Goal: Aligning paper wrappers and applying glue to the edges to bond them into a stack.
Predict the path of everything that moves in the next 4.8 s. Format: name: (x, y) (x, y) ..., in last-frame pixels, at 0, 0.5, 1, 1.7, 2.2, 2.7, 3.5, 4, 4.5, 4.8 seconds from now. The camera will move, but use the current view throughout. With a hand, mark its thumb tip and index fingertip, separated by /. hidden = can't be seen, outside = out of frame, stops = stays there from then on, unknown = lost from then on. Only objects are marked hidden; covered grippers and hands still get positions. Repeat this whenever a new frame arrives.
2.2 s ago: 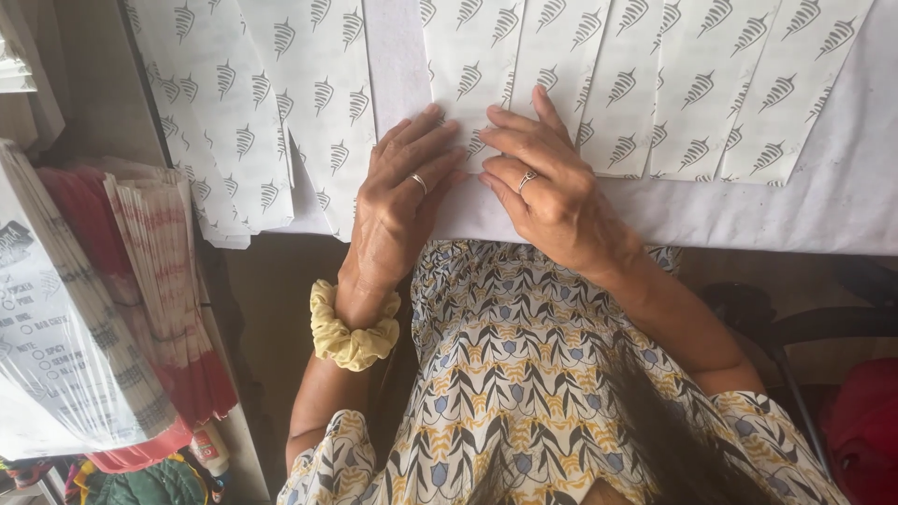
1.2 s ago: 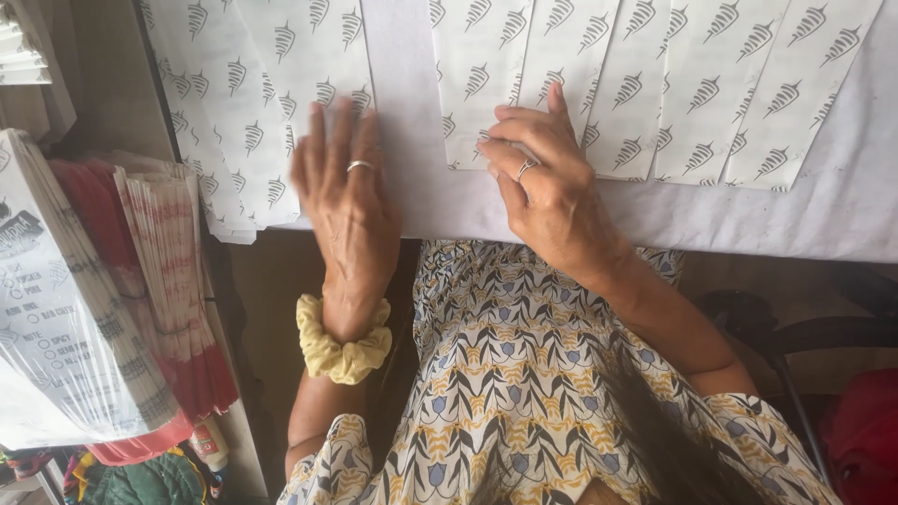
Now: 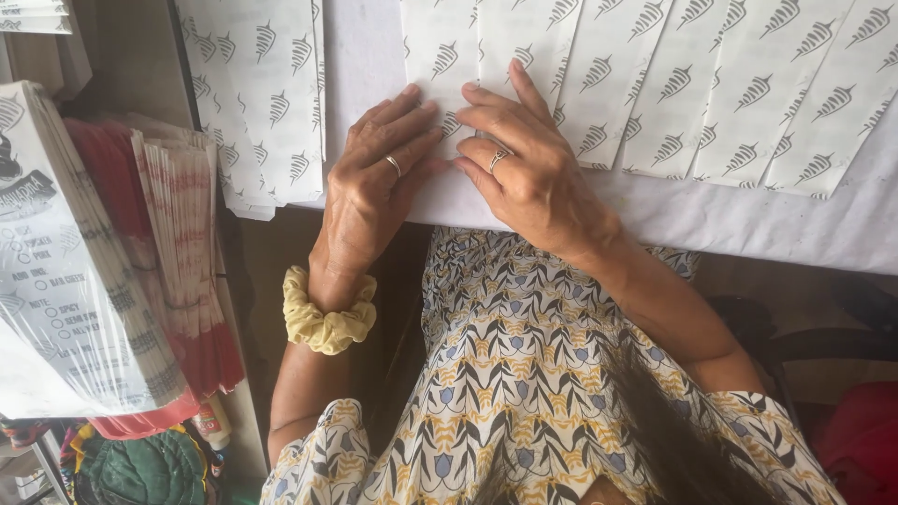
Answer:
white printed paper wrapper: (442, 59) (440, 61) (450, 32) stops
white printed paper wrapper: (281, 84) (281, 84) (281, 84) (252, 43) (353, 37) (372, 63) (366, 73) (368, 73) (370, 73) (367, 52)
left hand: (447, 160)/(441, 128) (433, 137)/(435, 134) (390, 122)/(414, 111) (261, 65)/(244, 90) (390, 81)/(391, 53) (380, 80)/(377, 55) (367, 157)/(359, 139) (363, 152)/(358, 133) (369, 136)/(357, 130) (350, 135)/(356, 114)
right hand: (449, 153)/(465, 155) (455, 136)/(469, 149) (456, 140)/(457, 136) (456, 138)/(451, 132) (458, 139)/(449, 133) (465, 139)/(450, 134) (379, 152)/(397, 159) (381, 153)/(396, 157) (381, 134)/(391, 141) (393, 139)/(379, 130)

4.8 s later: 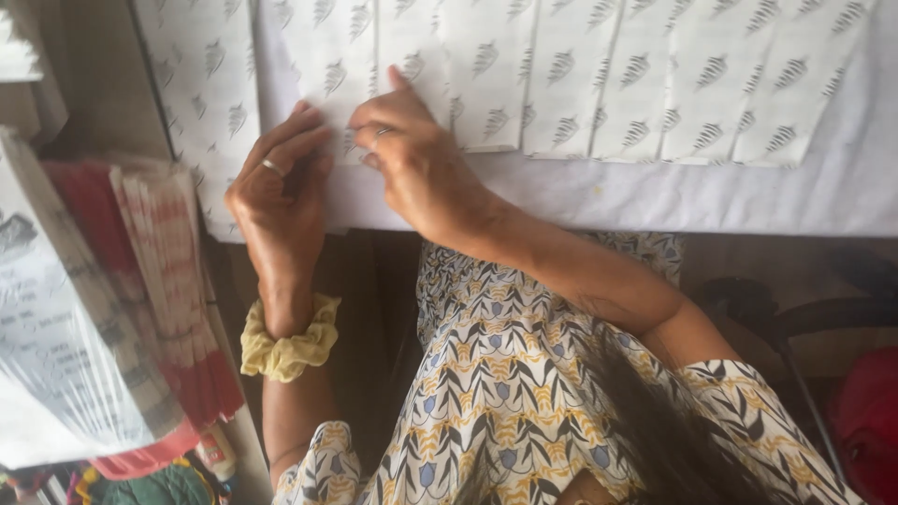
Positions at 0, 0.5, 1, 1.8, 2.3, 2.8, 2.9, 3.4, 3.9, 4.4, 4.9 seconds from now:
white glue bottle with red tip: hidden outside outside outside outside (893, 178) outside (872, 173) outside (863, 158) (864, 167)
white printed paper wrapper: (334, 70) (382, 3) stops
left hand: (324, 152)/(327, 131) (433, 130)/(447, 112) (731, 139)/(741, 140) (729, 186)/(753, 134) (727, 188)/(747, 131) (744, 187)/(753, 130) (746, 176)/(756, 132) (744, 129)/(761, 129) (728, 116)/(738, 109) (673, 178)/(688, 140) (678, 172)/(696, 133)
right hand: (369, 151)/(353, 144) (831, 87)/(865, 72) outside (860, 189)/outside (834, 194)/outside (821, 200)/outside (865, 205)/outside (807, 194)/outside (873, 200)/outside (785, 180)/(850, 156) (794, 191)/outside

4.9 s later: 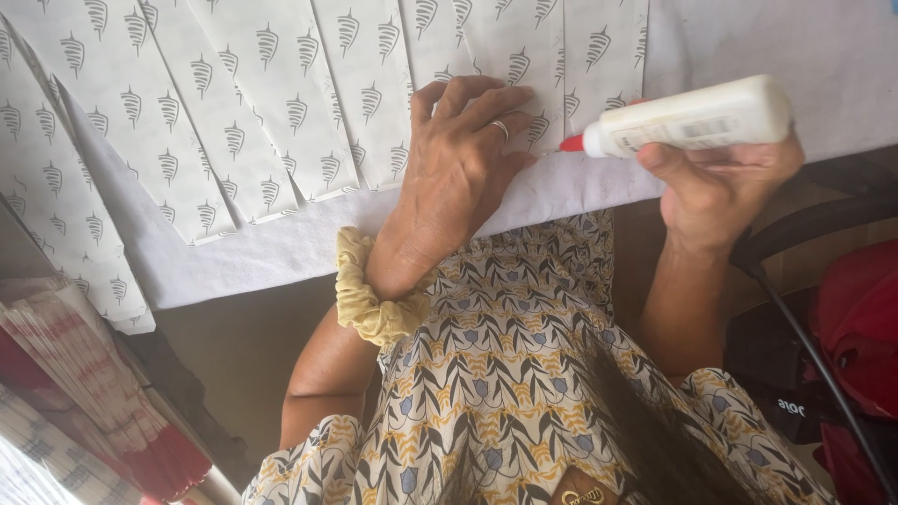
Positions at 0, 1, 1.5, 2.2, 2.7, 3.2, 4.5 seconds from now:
white glue bottle with red tip: (683, 119) (644, 122) (521, 141) (531, 142) (600, 121) (485, 144) (529, 126)
left hand: (532, 158)/(527, 119) (457, 143)/(449, 148) (461, 174)/(458, 138) (441, 147)/(453, 144) (417, 140)/(425, 133) (380, 188)/(364, 155) (360, 162)/(363, 156)
right hand: (647, 149)/(749, 112) (614, 155)/(674, 112) (491, 171)/(533, 145) (505, 170)/(556, 173) (572, 153)/(627, 111) (454, 174)/(493, 137) (509, 157)/(557, 126)

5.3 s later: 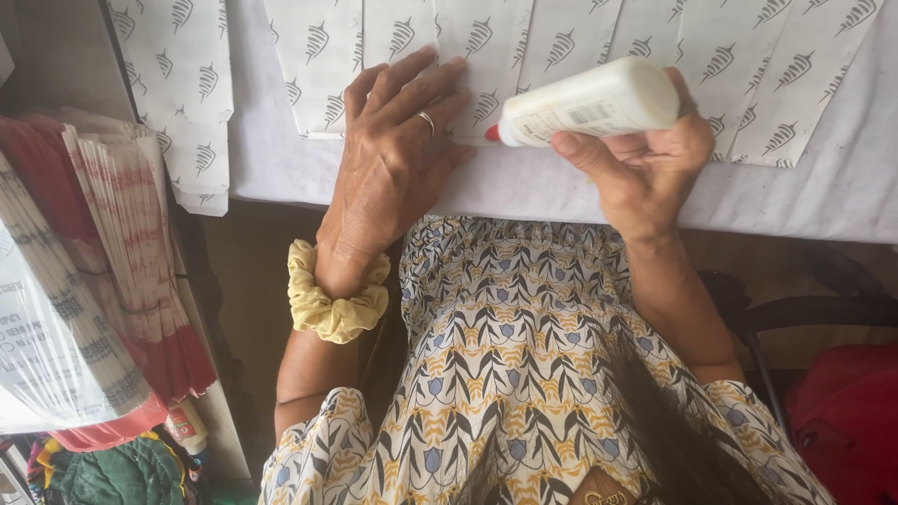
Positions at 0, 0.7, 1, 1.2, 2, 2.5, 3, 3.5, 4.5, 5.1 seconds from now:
white glue bottle with red tip: (586, 104) (593, 102) (556, 103) (623, 102) (440, 94) (508, 93) (511, 91) (396, 78) (376, 83) (421, 79)
left hand: (474, 137)/(467, 100) (471, 112)/(468, 100) (457, 103)/(468, 96) (459, 99)/(468, 94) (405, 142)/(388, 97) (401, 119)/(388, 106) (372, 98)/(384, 98) (314, 130)/(300, 101) (314, 128)/(297, 99) (262, 106)/(296, 91)
right hand: (561, 133)/(600, 99) (568, 131)/(608, 93) (539, 134)/(577, 101) (598, 133)/(645, 86) (435, 131)/(463, 92) (495, 125)/(531, 84) (500, 124)/(536, 70) (399, 116)/(424, 53) (376, 123)/(395, 65) (411, 114)/(438, 58)

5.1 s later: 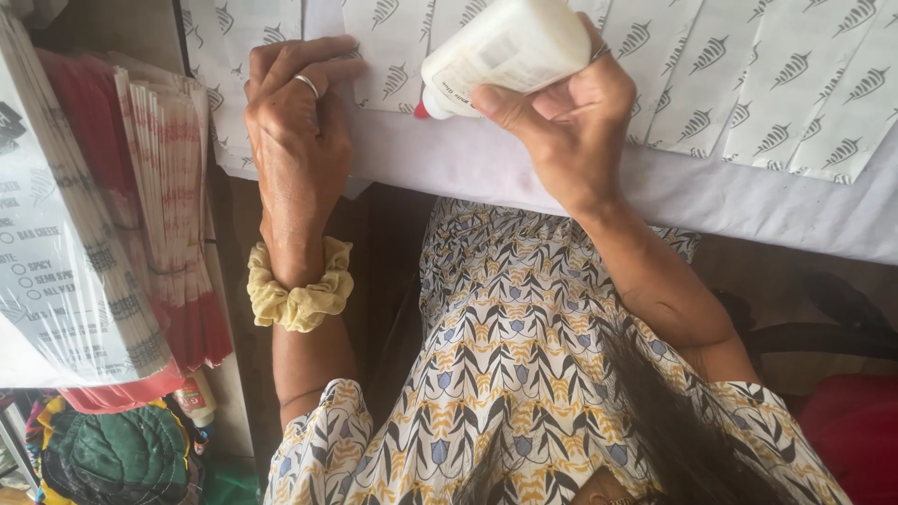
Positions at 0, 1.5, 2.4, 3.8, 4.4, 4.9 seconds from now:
white glue bottle with red tip: (502, 56) outside stops
left hand: (329, 84)/(364, 69) (781, 177)/(801, 160) (793, 149)/(815, 142) (818, 147)/(845, 136) (730, 155)/(786, 140) (732, 158)/(763, 145)
right hand: (481, 95)/(514, 38) (877, 170)/(886, 168) (862, 139)/outside (887, 137)/outside outside (792, 160)/(815, 152)

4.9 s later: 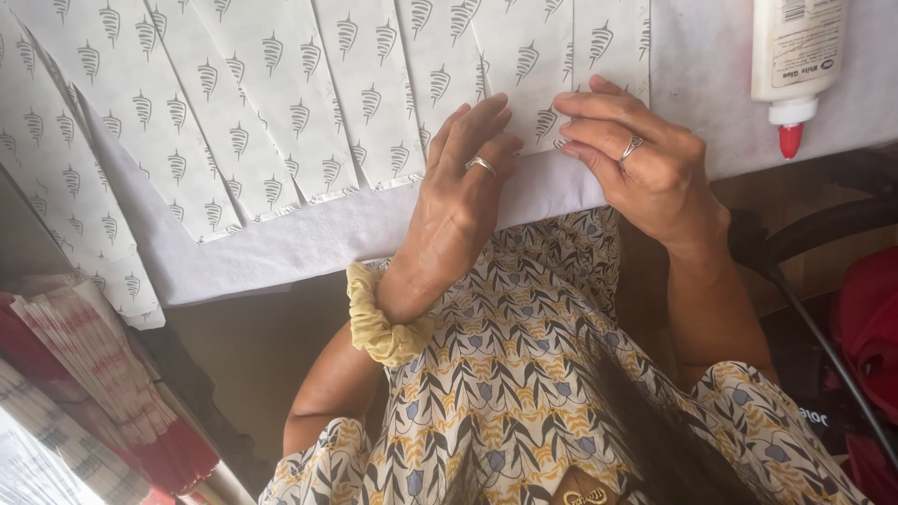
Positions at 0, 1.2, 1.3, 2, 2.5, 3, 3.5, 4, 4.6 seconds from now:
left hand: (508, 155)/(512, 141) (501, 134)/(500, 138) (501, 135)/(497, 128) (492, 141)/(504, 122) (464, 161)/(463, 146) (436, 171)/(433, 173) (426, 158)/(431, 154) (416, 156)/(417, 151) (428, 156)/(423, 142)
right hand: (556, 140)/(561, 131) (554, 120)/(566, 122) (536, 122)/(563, 110) (563, 117)/(564, 112) (528, 132)/(523, 121) (479, 159)/(480, 152) (482, 137)/(485, 148) (455, 145)/(481, 131) (478, 135)/(483, 131)

